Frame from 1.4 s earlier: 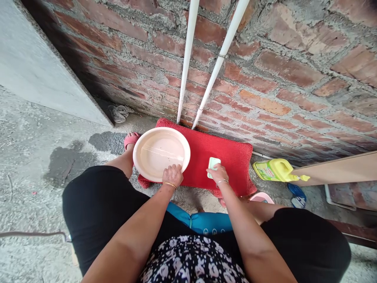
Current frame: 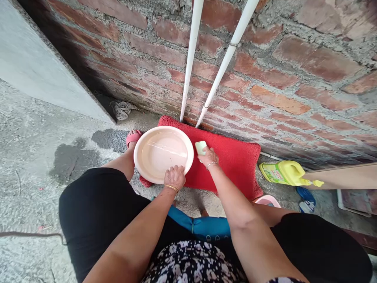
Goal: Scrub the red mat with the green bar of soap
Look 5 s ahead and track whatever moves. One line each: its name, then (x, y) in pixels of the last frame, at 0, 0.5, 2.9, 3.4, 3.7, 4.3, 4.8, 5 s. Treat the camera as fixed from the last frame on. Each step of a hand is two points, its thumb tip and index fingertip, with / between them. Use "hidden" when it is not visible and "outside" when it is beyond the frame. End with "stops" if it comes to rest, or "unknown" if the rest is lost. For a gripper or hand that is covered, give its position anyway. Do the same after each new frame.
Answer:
pale green soap bar: (201, 149) (249, 168) (247, 183) (194, 172) (212, 171) (212, 169) (199, 141) (224, 152)
left hand: (181, 173)/(181, 171) (181, 172)/(181, 171) (180, 173)/(180, 170) (181, 175)/(180, 168) (204, 180)/(204, 168) (219, 178)/(211, 162) (206, 146)/(197, 136) (229, 161)/(222, 148)
right hand: (199, 156)/(203, 151) (241, 167)/(248, 169) (240, 186)/(246, 186) (192, 184)/(196, 175) (206, 177)/(210, 175) (241, 170)/(240, 171) stops

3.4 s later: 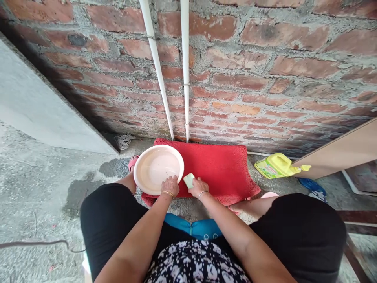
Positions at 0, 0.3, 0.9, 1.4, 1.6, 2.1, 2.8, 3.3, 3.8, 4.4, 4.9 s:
pale green soap bar: (190, 181) (205, 176) (205, 174) (189, 152) (213, 158) (191, 150) (210, 151) (200, 155) (192, 160) (198, 171) (194, 178)
left hand: (177, 184)/(176, 179) (195, 183)/(194, 174) (212, 182)/(202, 168) (195, 156)/(186, 149) (219, 165)/(211, 155) (198, 154)/(189, 148) (215, 159)/(209, 149) (207, 162)/(198, 153) (199, 164)/(190, 157) (204, 177)/(196, 167) (199, 185)/(191, 174)
right hand: (189, 192)/(192, 183) (200, 183)/(205, 181) (232, 171)/(233, 172) stops

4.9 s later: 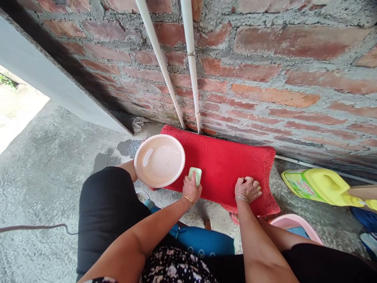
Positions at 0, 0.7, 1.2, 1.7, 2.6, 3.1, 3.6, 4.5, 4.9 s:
pale green soap bar: (195, 176) (211, 196) (209, 202) (203, 201) (196, 173) (201, 171) (201, 164) (201, 153) (202, 149)
left hand: (199, 186)/(193, 172) (211, 207)/(209, 189) (208, 215)/(208, 195) (203, 213)/(203, 194) (201, 182)/(195, 168) (207, 180)/(200, 167) (206, 173)/(200, 161) unknown

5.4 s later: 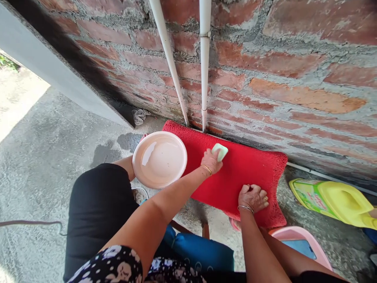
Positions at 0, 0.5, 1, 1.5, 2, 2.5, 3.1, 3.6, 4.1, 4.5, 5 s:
pale green soap bar: (220, 153) (228, 157) (237, 166) (233, 174) (225, 162) (226, 152) (225, 171) (216, 164) (207, 158) (201, 162) (208, 165)
left hand: (221, 163)/(219, 150) (227, 166)/(226, 153) (235, 175)/(234, 161) (231, 183)/(230, 167) (225, 172)/(223, 158) (231, 163)/(227, 150) (224, 180)/(223, 166) (218, 175)/(215, 162) (211, 169)/(207, 156) (206, 173)/(202, 160) (211, 177)/(208, 164)

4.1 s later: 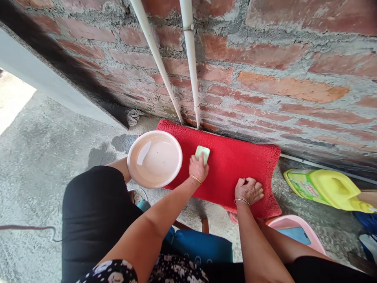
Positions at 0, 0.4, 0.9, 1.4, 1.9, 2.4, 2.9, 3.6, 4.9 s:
pale green soap bar: (202, 155) (196, 159) (203, 161) (211, 169) (221, 162) (219, 145) (208, 147) (224, 155) (206, 177)
left hand: (206, 165)/(202, 153) (202, 170)/(198, 157) (206, 173)/(203, 160) (211, 179)/(211, 165) (218, 172)/(219, 158) (220, 156)/(218, 144) (212, 158)/(208, 146) (221, 165)/(222, 152) (203, 192)/(207, 179)
right hand: (244, 179)/(247, 180) (244, 179)/(247, 180) (244, 179)/(247, 180) (243, 175)/(247, 175) (241, 163)/(244, 167) (241, 162)/(244, 167) (241, 163)/(244, 167) (241, 162)/(244, 167) (209, 177)/(209, 176)

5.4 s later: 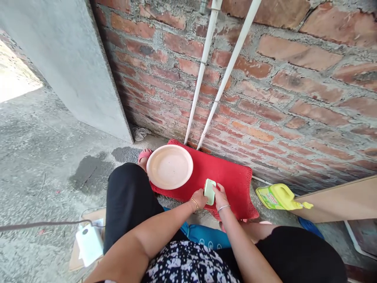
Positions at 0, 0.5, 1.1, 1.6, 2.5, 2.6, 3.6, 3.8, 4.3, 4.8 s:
pale green soap bar: (210, 191) (211, 192) (228, 191) (197, 173) (206, 190) (226, 197) (214, 178) (212, 174) (242, 192) (199, 167)
left hand: (205, 198)/(205, 195) (205, 205)/(203, 190) (189, 198)/(192, 182) (188, 197)/(192, 182) (188, 197)/(192, 181) (188, 195)/(193, 181) (189, 197)/(193, 181) (192, 199)/(193, 181) stops
right hand: (211, 185)/(214, 183) (207, 186)/(215, 183) (224, 194)/(231, 190) (194, 179)/(200, 171) (203, 196)/(208, 187) (221, 202)/(227, 196) unknown

